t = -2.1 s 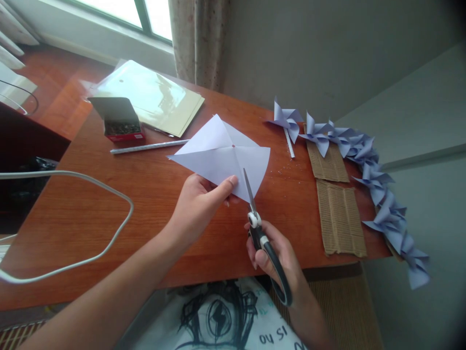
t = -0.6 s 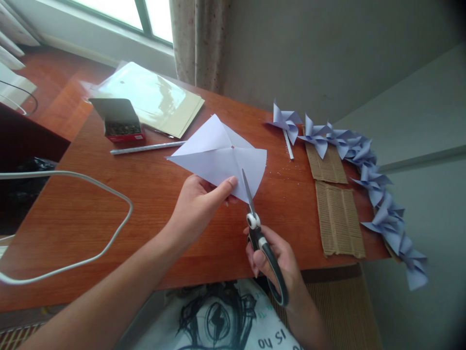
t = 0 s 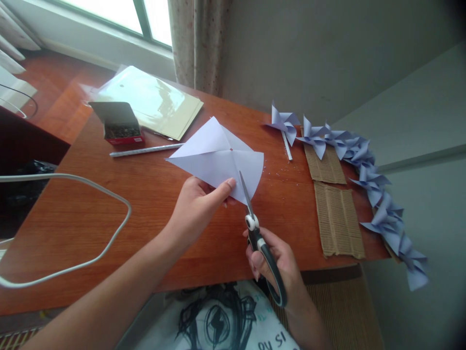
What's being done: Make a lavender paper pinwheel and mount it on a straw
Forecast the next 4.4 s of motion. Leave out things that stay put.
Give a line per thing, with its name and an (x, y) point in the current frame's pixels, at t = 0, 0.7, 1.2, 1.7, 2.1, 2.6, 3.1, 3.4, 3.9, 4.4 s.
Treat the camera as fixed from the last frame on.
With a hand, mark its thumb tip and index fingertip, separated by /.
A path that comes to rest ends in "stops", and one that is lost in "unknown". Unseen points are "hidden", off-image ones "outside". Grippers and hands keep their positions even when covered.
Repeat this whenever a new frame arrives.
left hand: (237, 182)/(233, 194) (237, 181)/(233, 194) (237, 182)/(233, 192) (240, 185)/(235, 195) (244, 187)/(239, 198) stops
right hand: (251, 252)/(243, 237) (250, 253)/(242, 238) (251, 253)/(243, 238) (255, 249)/(243, 237) (252, 245)/(243, 231) (251, 244)/(243, 225) (252, 247)/(243, 226) (251, 244)/(243, 226) stops

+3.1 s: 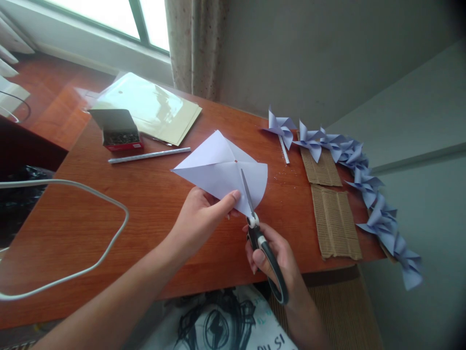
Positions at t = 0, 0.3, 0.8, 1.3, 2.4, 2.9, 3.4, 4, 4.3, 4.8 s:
lavender paper square with diagonal slits: (234, 164) (235, 165) (235, 165) (235, 164) (234, 165) (233, 166) (231, 168) (239, 173) stops
left hand: (243, 193)/(238, 204) (244, 194)/(239, 204) (244, 194)/(239, 205) (244, 193)/(239, 203) (244, 193)/(239, 203) (242, 193)/(236, 200) (236, 186)/(232, 183) (243, 192)/(239, 192) (244, 194)/(242, 196) (244, 195)/(243, 196)

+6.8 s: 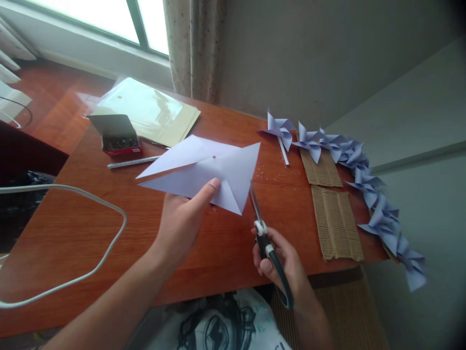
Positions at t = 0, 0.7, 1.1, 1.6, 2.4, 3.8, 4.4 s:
lavender paper square with diagonal slits: (213, 162) (221, 168) (223, 168) (222, 168) (234, 176) (237, 199) (236, 216)
black and white scissors: (261, 227) (300, 199) (295, 197) (292, 198) (297, 199) stops
left hand: (221, 180)/(218, 180) (228, 183)/(216, 188) (230, 184)/(222, 181) (230, 184)/(223, 178) (237, 194)/(231, 182) (245, 174)/(242, 174) (249, 189)/(249, 192)
right hand: (259, 258)/(254, 231) (302, 221)/(307, 206) (298, 218)/(303, 204) (296, 220)/(299, 203) (297, 209)/(296, 198) (254, 179)/(251, 180) (254, 179)/(253, 180)

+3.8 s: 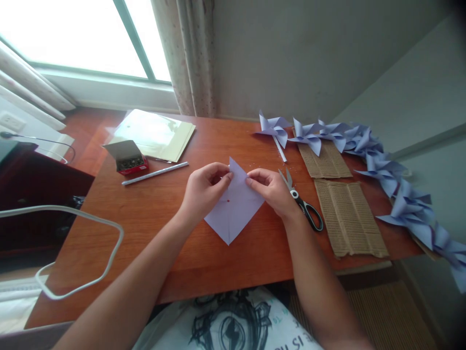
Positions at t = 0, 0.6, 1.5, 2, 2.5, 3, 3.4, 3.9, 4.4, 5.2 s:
lavender paper square with diagonal slits: (231, 201) (231, 217) (224, 221) (221, 223) (220, 223) (222, 222) (223, 222) stops
left hand: (235, 176)/(233, 177) (241, 191)/(242, 193) (240, 188)/(240, 194) (238, 190)/(240, 195) (239, 186)/(240, 192) (241, 186)/(240, 191) (242, 189)/(241, 194) (241, 182)/(235, 196) (242, 185)/(238, 194) (239, 182)/(234, 196)
right hand: (245, 181)/(243, 182) (244, 180)/(243, 181) (241, 186)/(238, 184) (241, 185)/(239, 186) (240, 186)/(236, 189) (241, 186)/(236, 188) (241, 183)/(242, 186) stops

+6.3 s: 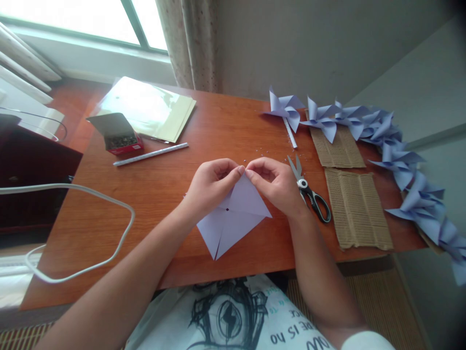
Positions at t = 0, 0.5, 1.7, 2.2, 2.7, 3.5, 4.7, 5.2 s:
left hand: (249, 170)/(243, 181) (248, 170)/(244, 181) (245, 172)/(245, 176) (244, 174)/(245, 175) (243, 173)/(243, 176) (240, 174)/(243, 176) (240, 172)/(241, 174) (238, 169)/(240, 172)

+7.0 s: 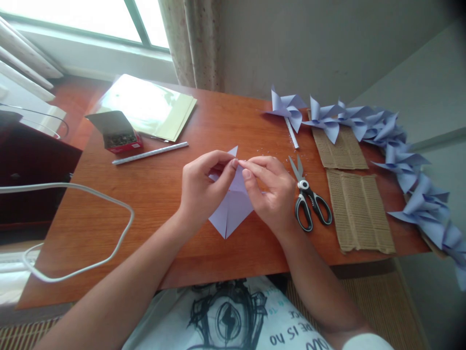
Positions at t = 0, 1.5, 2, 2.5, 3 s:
left hand: (238, 165)/(238, 168) (249, 175)/(246, 175) (247, 172)/(244, 173) (251, 178)/(250, 177) (254, 181)/(253, 182)
right hand: (248, 171)/(236, 165) (249, 170)/(251, 174) (294, 176)/(290, 173) (305, 210)/(315, 194) (293, 220)/(290, 189)

